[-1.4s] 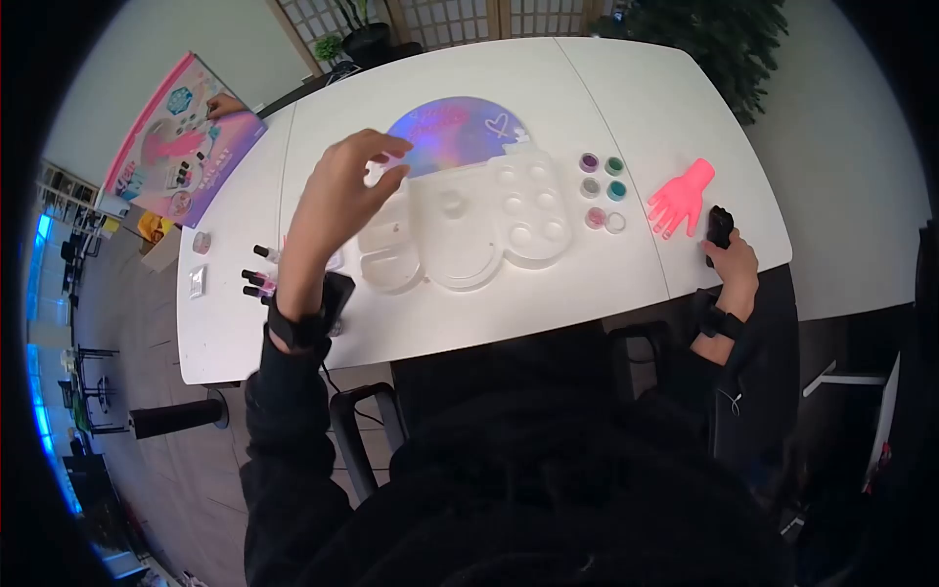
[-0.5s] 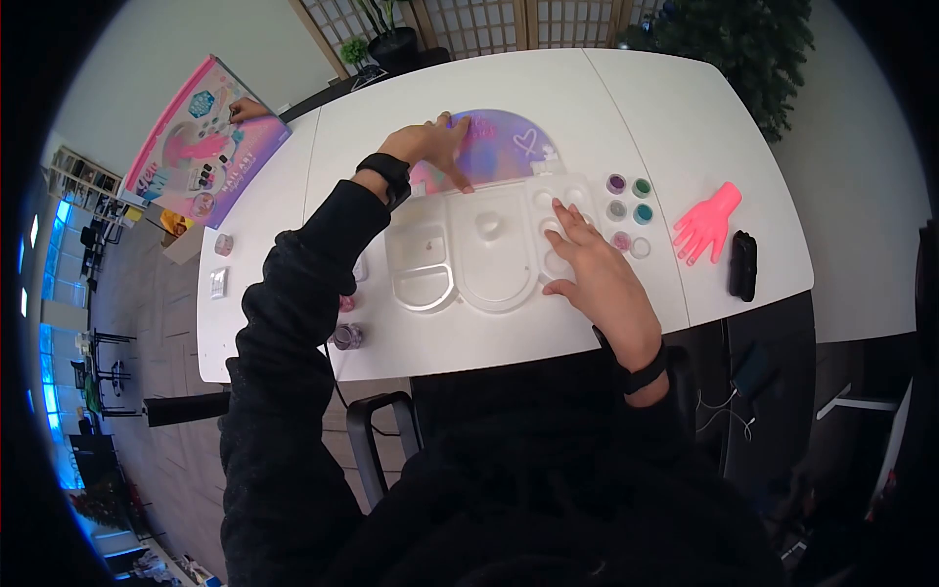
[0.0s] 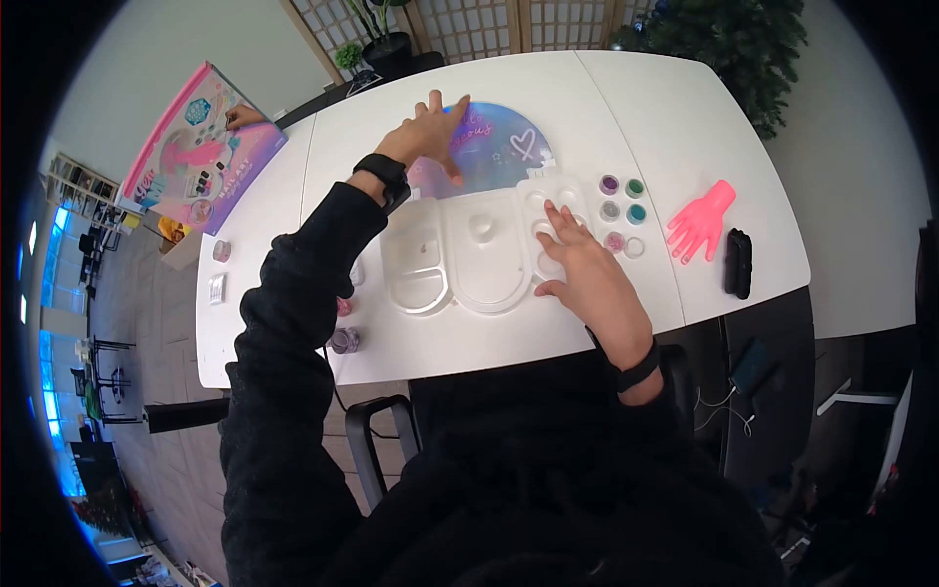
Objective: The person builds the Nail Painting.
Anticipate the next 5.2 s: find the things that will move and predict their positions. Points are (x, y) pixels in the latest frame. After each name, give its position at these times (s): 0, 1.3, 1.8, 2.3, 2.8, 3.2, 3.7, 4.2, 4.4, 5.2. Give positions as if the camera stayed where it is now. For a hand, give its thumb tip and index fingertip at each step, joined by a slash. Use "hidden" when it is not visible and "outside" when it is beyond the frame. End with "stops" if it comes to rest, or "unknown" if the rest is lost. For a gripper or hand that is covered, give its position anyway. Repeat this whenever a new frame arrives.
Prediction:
left hand: (449, 177)/(464, 98) (436, 126)/(471, 97) (435, 139)/(479, 103) (414, 186)/(412, 162) (409, 198)/(398, 171) stops

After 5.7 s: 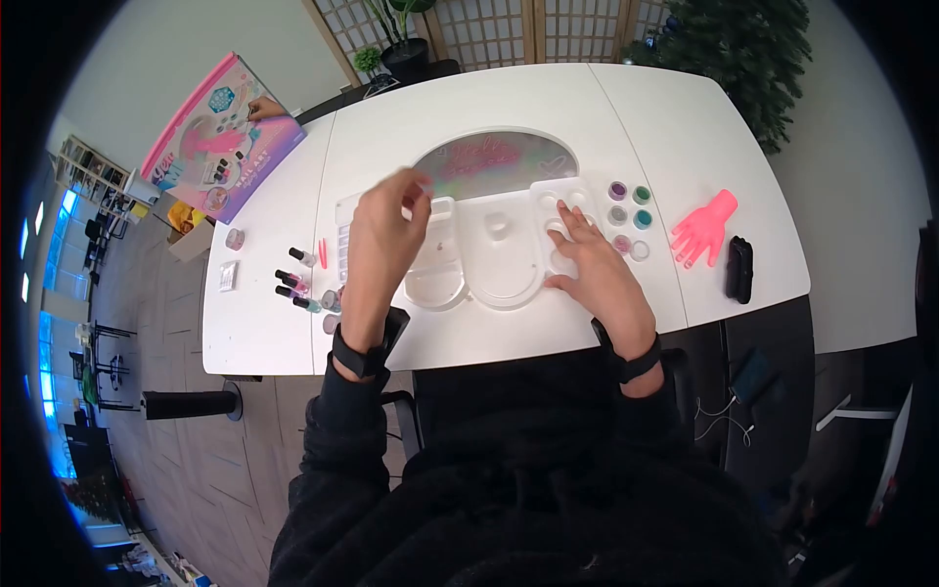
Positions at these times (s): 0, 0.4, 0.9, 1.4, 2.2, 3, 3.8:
left hand: (426, 194)/(424, 174) (429, 240)/(420, 222) (433, 268)/(427, 227) (435, 265)/(428, 229) (418, 261)/(453, 219) stops

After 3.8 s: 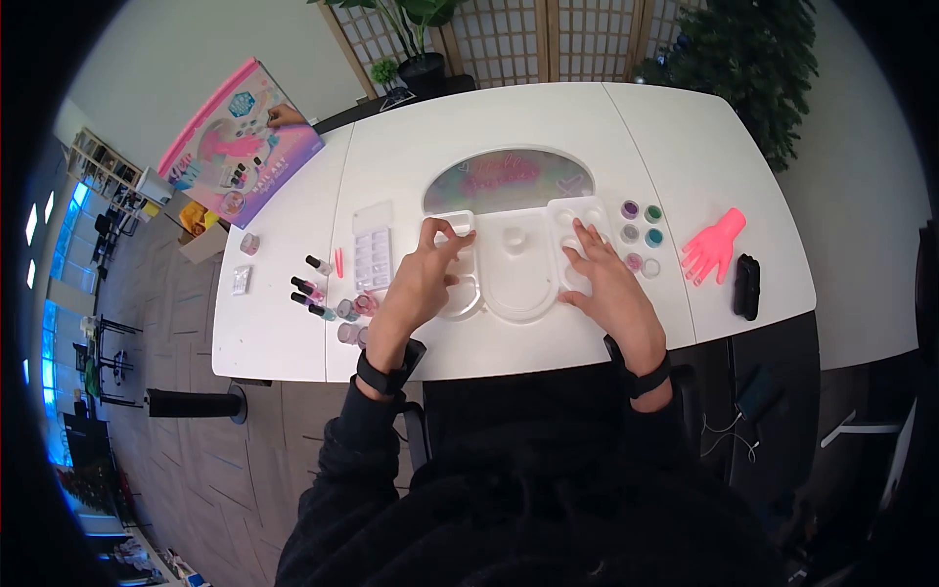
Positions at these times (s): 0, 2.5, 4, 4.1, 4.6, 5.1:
left hand: (436, 274)/(472, 235) (449, 275)/(451, 236) (447, 276)/(453, 233) unknown

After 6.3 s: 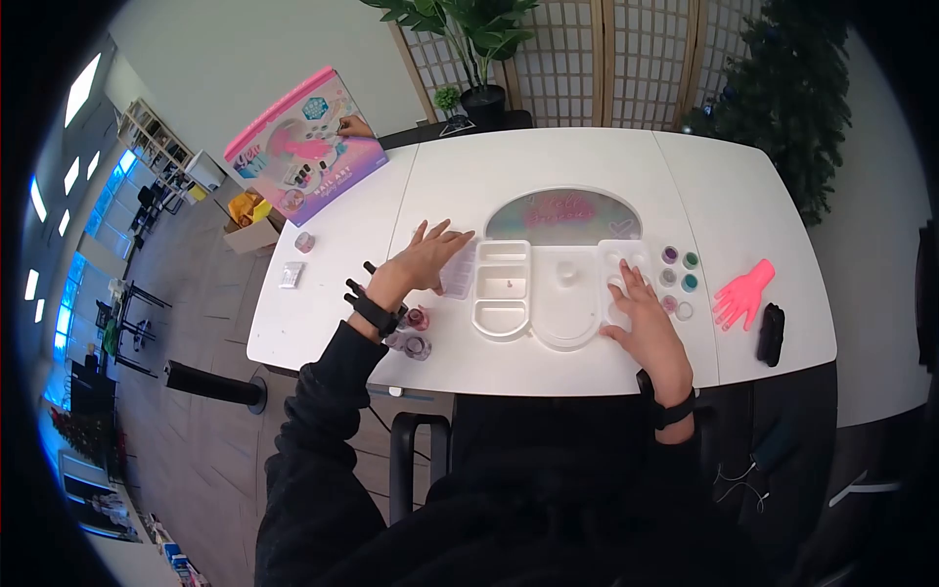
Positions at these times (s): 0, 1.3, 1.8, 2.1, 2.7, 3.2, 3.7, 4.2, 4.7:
clear compartment case of nail tips: (459, 270) (499, 242) (499, 242) (499, 242) (499, 242) (499, 238) (505, 236) stops
thin pink nail sticks: hidden hidden hidden (421, 280) (446, 238) (466, 234) (481, 241) (495, 248) (510, 256)
left hand: (430, 294)/(471, 232) (446, 201)/(452, 191) (406, 254)/(400, 245) (416, 265)/(422, 259) (450, 236)/(467, 226) (478, 236)/(463, 235) (465, 243)/(451, 240) (497, 253)/(490, 247) (502, 247)/(515, 235)

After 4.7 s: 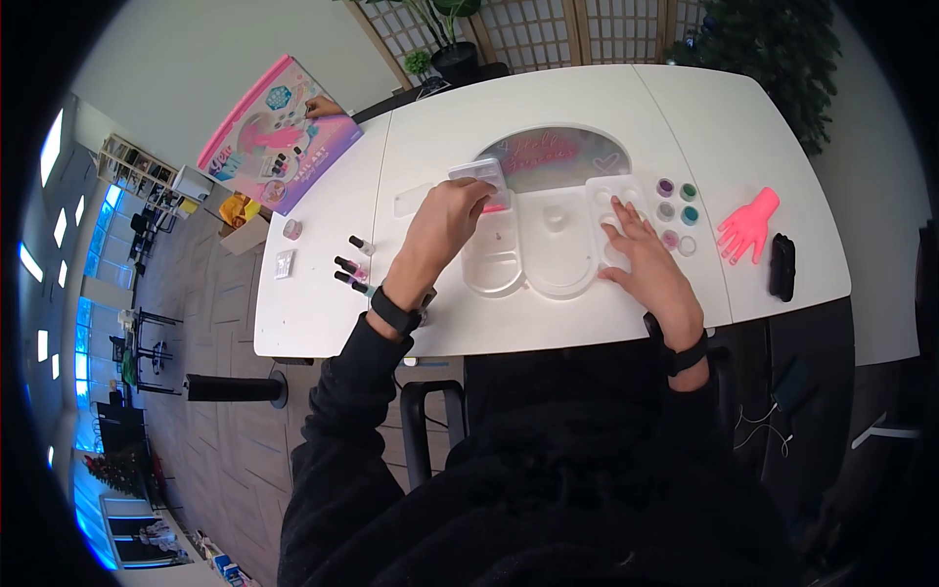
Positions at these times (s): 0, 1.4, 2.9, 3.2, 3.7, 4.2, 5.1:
small jar of purple beads: (415, 314) (415, 314) (415, 314) (415, 314) (415, 314) (439, 313) (479, 242)
left hand: (482, 199)/(494, 185) (459, 212)/(470, 193) (379, 209)/(380, 193) (350, 234)/(349, 223) (399, 318)/(392, 287) (437, 323)/(438, 297) (458, 245)/(459, 222)

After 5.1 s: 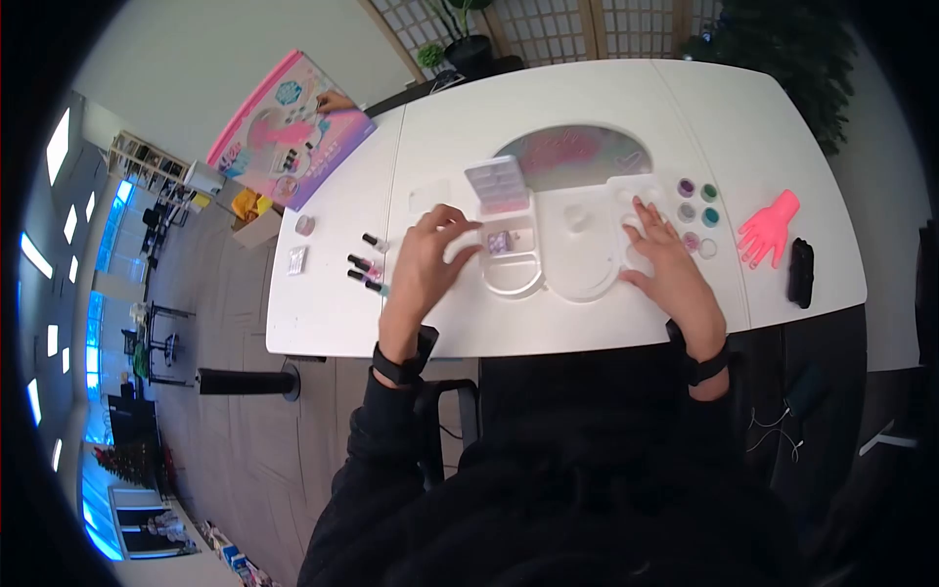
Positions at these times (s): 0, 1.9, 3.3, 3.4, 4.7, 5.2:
pair of small jars of pale beads: (406, 297) (406, 297) (406, 297) (406, 297) (490, 227) (498, 230)
left hand: (475, 245)/(476, 221) (520, 244)/(516, 231) (411, 278)/(410, 255) (410, 285)/(408, 260) (497, 230)/(498, 214) (492, 235)/(497, 225)

